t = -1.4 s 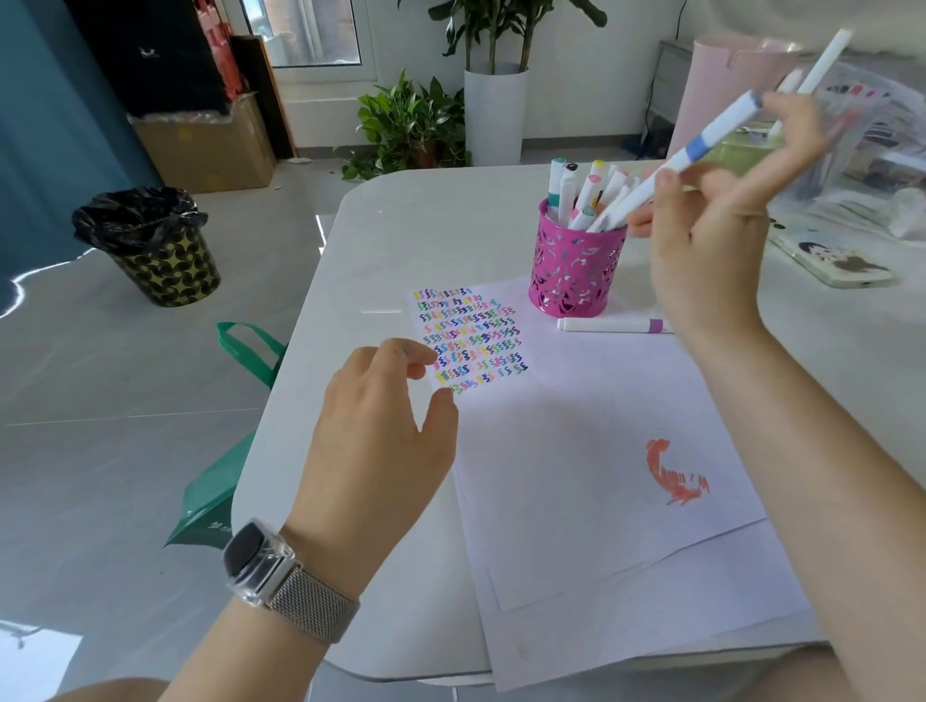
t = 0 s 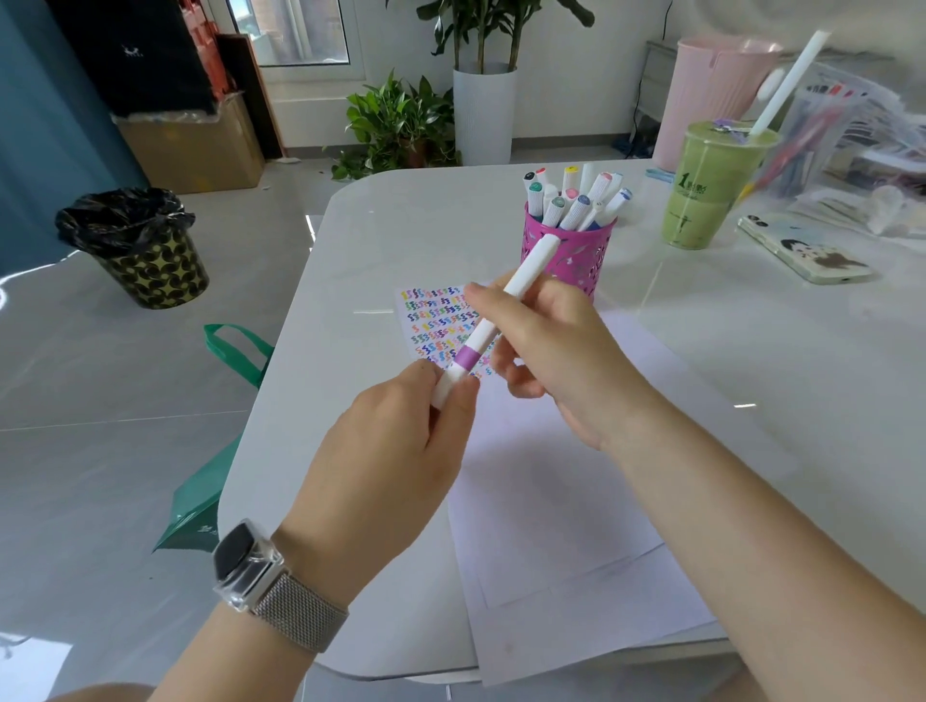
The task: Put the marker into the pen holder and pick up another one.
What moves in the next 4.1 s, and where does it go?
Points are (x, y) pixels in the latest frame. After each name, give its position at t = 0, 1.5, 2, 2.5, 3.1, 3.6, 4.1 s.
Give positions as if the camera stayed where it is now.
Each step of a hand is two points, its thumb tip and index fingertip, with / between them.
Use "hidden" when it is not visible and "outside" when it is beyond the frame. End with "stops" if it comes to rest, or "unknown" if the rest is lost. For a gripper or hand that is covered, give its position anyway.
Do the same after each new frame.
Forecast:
white marker with purple band: (499, 314) (595, 265) (578, 305) (567, 311) (568, 310) (580, 291) (554, 291)
white marker cap: (447, 385) (466, 437) (463, 439) (464, 452) (464, 449) (458, 420) (425, 384)
left hand: (478, 374)/(436, 430) (502, 430)/(434, 477) (494, 431)/(428, 473) (490, 444)/(440, 468) (493, 441)/(443, 467) (489, 414)/(427, 453) (463, 376)/(414, 436)
right hand: (465, 293)/(488, 312) (565, 216)/(542, 272) (534, 322)/(554, 336) (526, 332)/(553, 340) (529, 331)/(548, 340) (503, 276)/(521, 296) (513, 266)/(515, 297)

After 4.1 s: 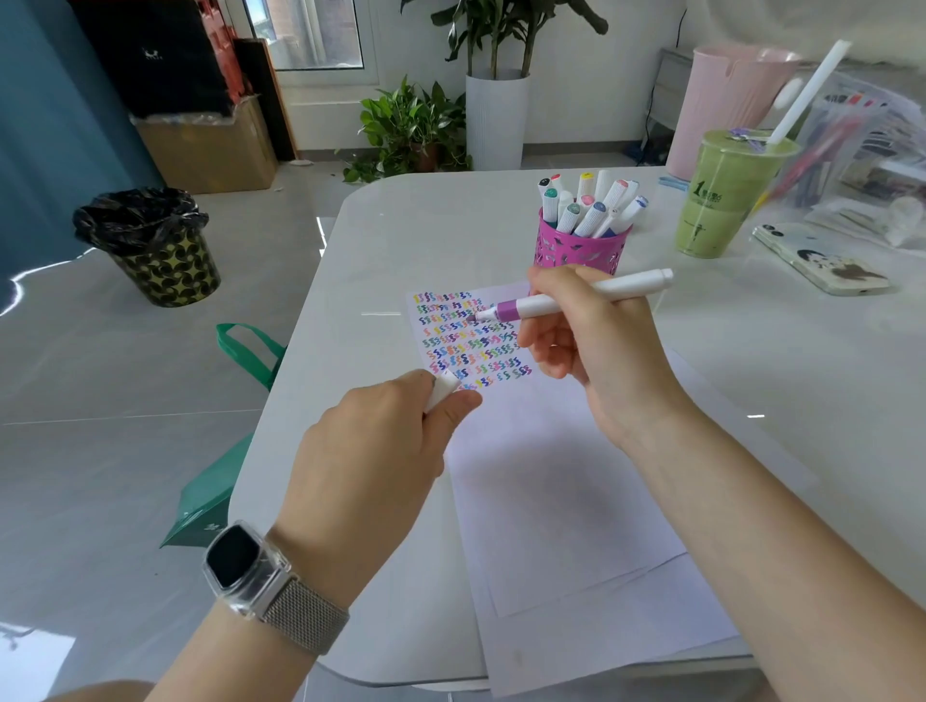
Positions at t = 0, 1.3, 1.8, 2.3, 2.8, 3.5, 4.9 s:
white marker with purple band: (570, 298) (540, 333) (526, 365) (528, 332) (471, 361) (645, 196) (574, 226)
white marker cap: (440, 389) (475, 376) (462, 403) (471, 388) (418, 368) (692, 170) (578, 220)
left hand: (478, 382)/(426, 441) (492, 383)/(479, 404) (457, 417)/(437, 441) (486, 397)/(461, 415) (433, 347)/(424, 407) (449, 417)/(443, 422) (432, 410)/(432, 435)
right hand: (529, 272)/(531, 303) (487, 316)/(548, 331) (483, 366)/(531, 366) (452, 336)/(488, 351) (452, 367)/(420, 349) (664, 186)/(692, 145) (563, 307)/(599, 216)

